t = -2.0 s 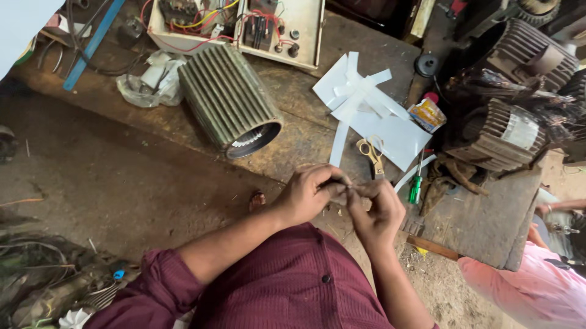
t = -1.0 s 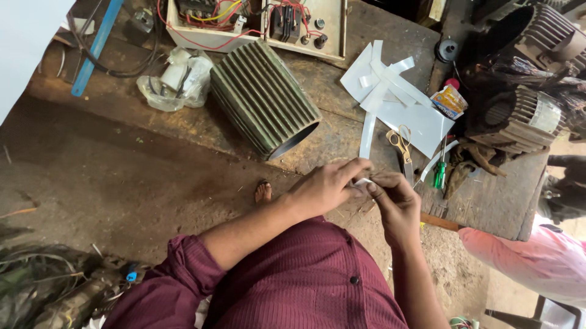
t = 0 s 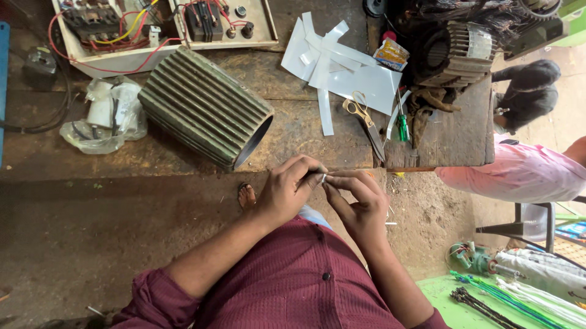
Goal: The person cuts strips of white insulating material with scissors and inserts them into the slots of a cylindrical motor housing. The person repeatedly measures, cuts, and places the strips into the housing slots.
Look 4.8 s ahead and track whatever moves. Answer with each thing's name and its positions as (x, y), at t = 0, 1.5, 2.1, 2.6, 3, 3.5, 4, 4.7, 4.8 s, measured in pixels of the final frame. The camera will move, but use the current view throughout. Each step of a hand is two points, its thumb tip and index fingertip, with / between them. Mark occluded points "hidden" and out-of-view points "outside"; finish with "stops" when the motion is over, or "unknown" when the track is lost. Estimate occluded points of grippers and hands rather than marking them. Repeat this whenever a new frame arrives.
gold-handled scissors: (366, 122) (366, 122) (362, 137) (360, 141) (366, 139) (376, 143) (385, 131) (346, 134) (345, 136)
white insulating strip: (323, 178) (360, 144) (314, 133) (313, 133) (317, 125) (365, 156) (350, 160) (307, 134) (308, 135)
left hand: (320, 175)/(321, 169) (359, 143)/(357, 136) (346, 153)/(345, 143) (343, 154)/(344, 143) (351, 146)/(356, 141) (361, 137)/(354, 130) (361, 120)/(358, 119) (336, 156)/(336, 140) (335, 160)/(337, 142)
right hand: (326, 188)/(330, 180) (359, 150)/(362, 146) (351, 134)/(352, 127) (357, 135)/(352, 128) (354, 132)/(350, 141) (364, 144)/(365, 138) (371, 131)/(373, 119) (341, 134)/(342, 128) (340, 135)/(340, 127)

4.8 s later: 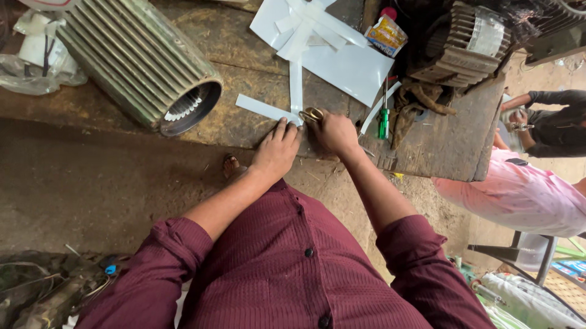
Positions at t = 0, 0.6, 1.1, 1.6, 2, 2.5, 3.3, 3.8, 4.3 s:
gold-handled scissors: (317, 120) (328, 109) (335, 119) stops
white insulating strip: (268, 111) (263, 109) (306, 113) (250, 134) (202, 138) (209, 112) (204, 110) (204, 108) hidden
left hand: (294, 144)/(300, 125) (296, 138)/(302, 130) (285, 143)/(280, 133) (243, 133)/(241, 125) (201, 135)/(207, 127) (111, 96)/(107, 73) (114, 104)/(111, 84) (95, 95)/(95, 81) (70, 86)/(71, 75)
right hand: (308, 117)/(312, 108) (316, 103)/(323, 97) (322, 115)/(307, 106) (259, 133)/(263, 127) (206, 147)/(205, 126) (202, 109)/(206, 102) (202, 118)/(205, 100) (207, 119)/(207, 112) (202, 117)/(204, 108)

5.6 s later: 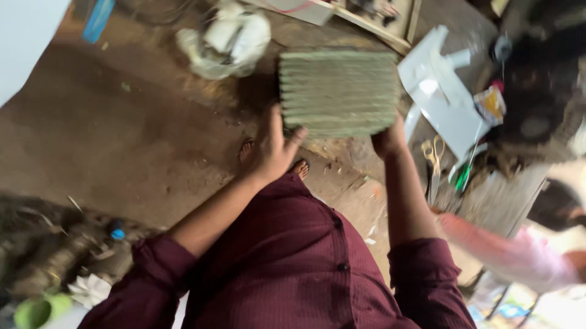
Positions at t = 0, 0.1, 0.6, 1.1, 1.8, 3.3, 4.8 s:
green finned motor housing: (339, 94) (341, 91) (337, 87) (337, 89) (327, 101) (331, 98) (326, 94)
left hand: (307, 130)/(288, 102) (307, 132)/(279, 93) (310, 133)/(272, 75) (309, 136)/(275, 80) (301, 101)/(269, 67) (340, 31)/(317, 33) (449, 183)/(453, 174)
right hand: (382, 93)/(370, 88) (377, 95)/(367, 84) (378, 95)/(364, 85) (382, 96)/(366, 85) (363, 139)/(369, 144) (395, 134)/(397, 129) (454, 185)/(457, 180)

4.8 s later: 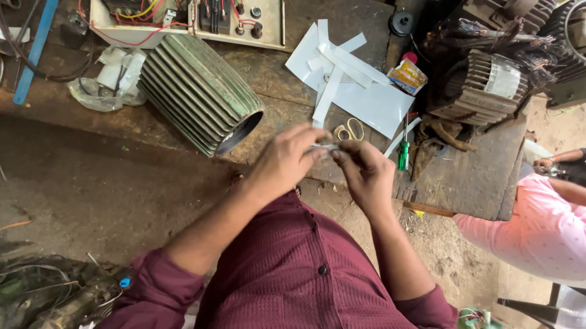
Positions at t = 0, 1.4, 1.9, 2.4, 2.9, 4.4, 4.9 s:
gold-handled scissors: (352, 135) (352, 135) (352, 135) (352, 135) (352, 135) (344, 155) (342, 150)
white insulating strip: (326, 146) (295, 199) (296, 192) (302, 183) (293, 183) (295, 133) (298, 133)
left hand: (327, 151)/(330, 139) (312, 172)/(308, 164) (295, 188)/(291, 164) (299, 184)/(300, 178) (291, 181)/(293, 177) (320, 162)/(328, 145) (322, 166)/(330, 148)
right hand: (339, 153)/(341, 146) (318, 179)/(323, 172) (314, 183)/(317, 170) (309, 190)/(315, 186) (295, 192)/(300, 189) (336, 149)/(342, 149) (329, 141)/(336, 139)

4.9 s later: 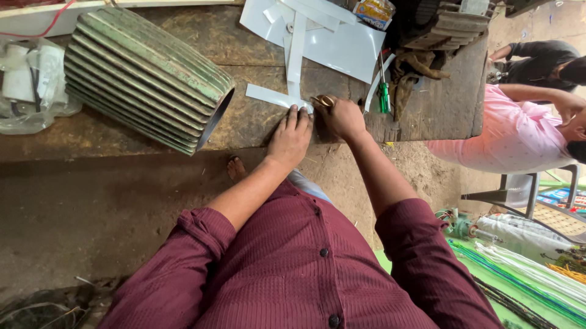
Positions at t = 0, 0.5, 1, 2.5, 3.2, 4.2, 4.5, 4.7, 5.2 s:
gold-handled scissors: (326, 105) (335, 101) (351, 112) (327, 110) (347, 90) (350, 103) stops
white insulating strip: (277, 98) (273, 96) (324, 127) (281, 97) (277, 94) (227, 119) (217, 120) hidden hidden
left hand: (311, 128)/(314, 106) (313, 118)/(318, 112) (336, 181)/(328, 173) (317, 131)/(320, 108) (322, 121)/(326, 117) (219, 169)/(213, 163) (196, 181)/(191, 175) (190, 178)/(186, 173) (173, 175)/(169, 170)
right hand: (311, 99)/(316, 95) (321, 92)/(325, 87) (325, 108)/(324, 104) (316, 104)/(320, 99) (335, 88)/(351, 81) (225, 123)/(226, 112) (219, 121)/(219, 115) (215, 117)/(218, 111) (217, 128)/(222, 122)

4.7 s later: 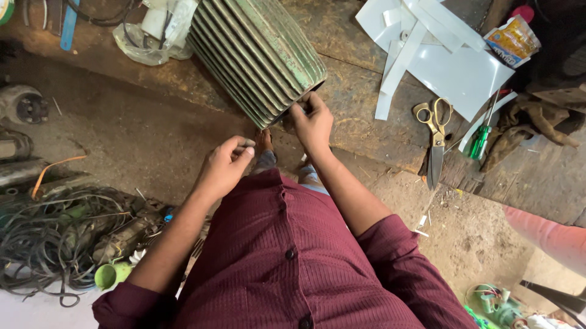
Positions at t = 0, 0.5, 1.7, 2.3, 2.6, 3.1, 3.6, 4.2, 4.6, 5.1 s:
white insulating strip: (404, 58) (404, 58) (404, 58) (404, 58) (404, 58) (337, 78) (359, 133) (336, 153) (329, 157) (332, 144)
left hand: (251, 151)/(250, 145) (239, 142)/(237, 136) outside outside (161, 28)/(159, 18) (358, 136)/(374, 110) (385, 141)/(392, 130) (387, 149)/(392, 135) (382, 154)/(380, 142) (341, 144)/(337, 122)
right hand: (294, 103)/(299, 98) (292, 114)/(299, 110) (291, 119)/(293, 107) (313, 128)/(313, 114) (385, 97)/(393, 82) (392, 123)/(405, 111) (411, 171)/(419, 155) (409, 159)/(420, 151) (395, 173)/(402, 164) (371, 159)/(380, 143)

